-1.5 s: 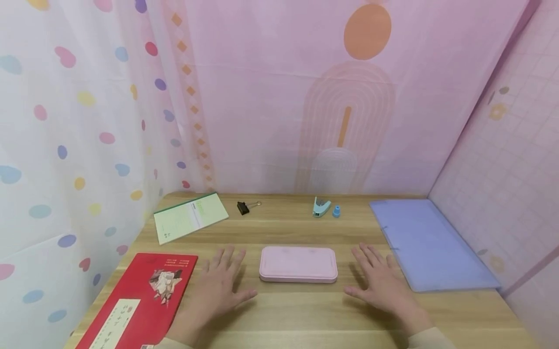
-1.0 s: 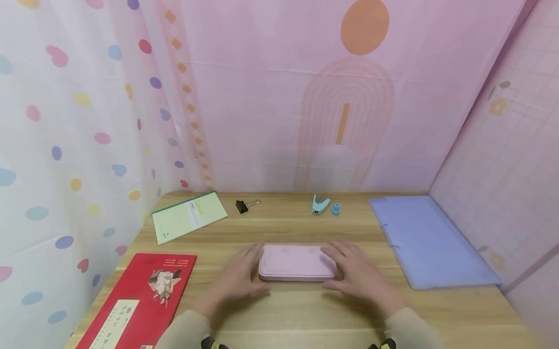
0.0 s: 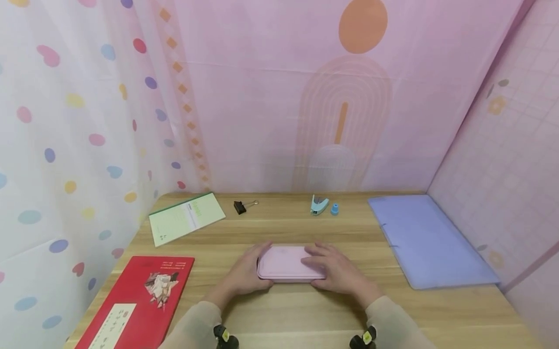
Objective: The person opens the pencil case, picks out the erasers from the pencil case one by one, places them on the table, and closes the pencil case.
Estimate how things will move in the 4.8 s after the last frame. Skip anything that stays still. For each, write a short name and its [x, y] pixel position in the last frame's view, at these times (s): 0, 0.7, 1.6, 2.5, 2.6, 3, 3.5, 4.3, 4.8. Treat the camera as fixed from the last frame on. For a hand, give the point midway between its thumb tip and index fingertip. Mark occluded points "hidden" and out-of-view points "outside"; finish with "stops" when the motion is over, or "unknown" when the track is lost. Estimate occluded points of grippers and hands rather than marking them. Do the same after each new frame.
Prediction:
pink pencil case: [295, 264] [295, 264] [294, 264] [296, 257] [296, 256] [296, 254] [276, 253] stops
left hand: [261, 259] [260, 259] [259, 258] [252, 254] [252, 254] [252, 255] [235, 258] [237, 262] [238, 262]
right hand: [293, 271] [292, 271] [292, 266] [314, 226] [316, 223] [314, 232] [294, 238] stops

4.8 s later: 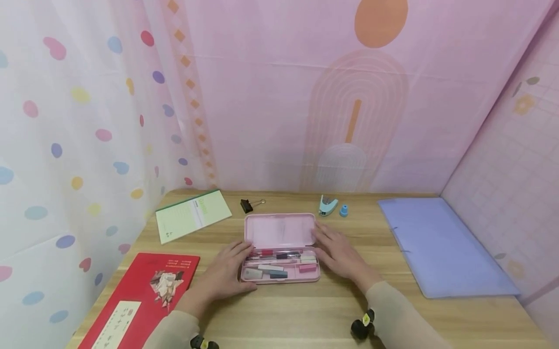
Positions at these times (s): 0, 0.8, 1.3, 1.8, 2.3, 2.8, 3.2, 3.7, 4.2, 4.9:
pink eraser: [307, 269] [307, 269] [305, 270] [306, 268] [307, 271] [343, 254] [354, 254] stops
right hand: [300, 239] [298, 265] [296, 268] [296, 267] [297, 267] [331, 256] [340, 253] [339, 248] [307, 253] [298, 252]

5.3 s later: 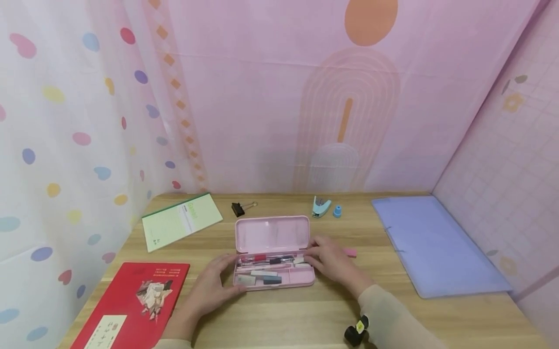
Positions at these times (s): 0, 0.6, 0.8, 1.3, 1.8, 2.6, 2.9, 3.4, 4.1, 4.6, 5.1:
small cream eraser: [300, 260] [302, 260] [301, 260] [318, 256] [360, 273] [358, 267] [356, 266] [352, 262] stops
small worn white eraser: [302, 257] [302, 257] [302, 257] [302, 257] [302, 257] [302, 257] [302, 257] [301, 259] [302, 260] [310, 261] [360, 290]
right hand: [291, 257] [293, 257] [292, 256] [310, 254] [347, 267] [337, 262] [297, 263] [287, 266] [287, 264] [300, 264] [346, 287]

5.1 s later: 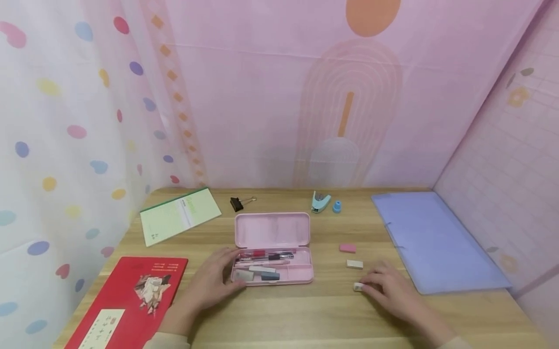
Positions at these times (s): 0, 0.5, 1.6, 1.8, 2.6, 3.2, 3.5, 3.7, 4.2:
small worn white eraser: [359, 286] [361, 282] hidden hidden [348, 262] stops
dark blue eraser: [270, 276] [270, 276] [270, 276] [270, 276] [270, 277] [309, 266] [346, 275] [356, 286] [356, 282]
right hand: [344, 283] [347, 281] [324, 257] [293, 266] [264, 276] [303, 263] [337, 270] [346, 279] [346, 279]

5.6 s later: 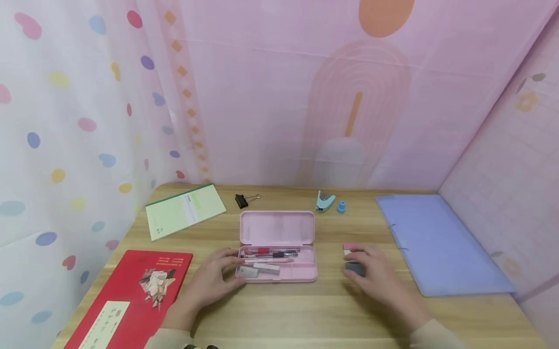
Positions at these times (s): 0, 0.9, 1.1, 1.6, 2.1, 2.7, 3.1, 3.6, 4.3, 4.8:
long white-gray eraser: [267, 269] [267, 268] [267, 268] [284, 274] [289, 273] [350, 285] [360, 288] [360, 282] stops
right hand: [328, 264] [262, 267] [262, 267] [275, 266] [282, 268] [340, 283] [352, 286] [353, 282] [308, 265] [242, 272]

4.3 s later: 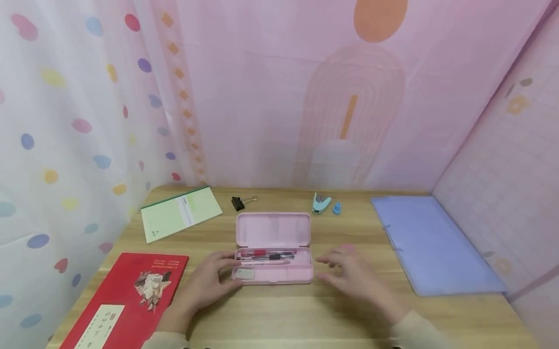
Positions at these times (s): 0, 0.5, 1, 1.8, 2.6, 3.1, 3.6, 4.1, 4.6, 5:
wide white eraser with small mark: [245, 274] [245, 274] [245, 275] [249, 276] [251, 275] [332, 281] [362, 298] [360, 295] stops
left hand: [231, 270] [231, 272] [231, 272] [231, 273] [231, 273] [232, 272] [232, 272] [232, 272] [229, 233] [232, 230]
right hand: [304, 266] [239, 274] [238, 273] [242, 275] [246, 274] [322, 280] [350, 297] [349, 294] [310, 240] [296, 234]

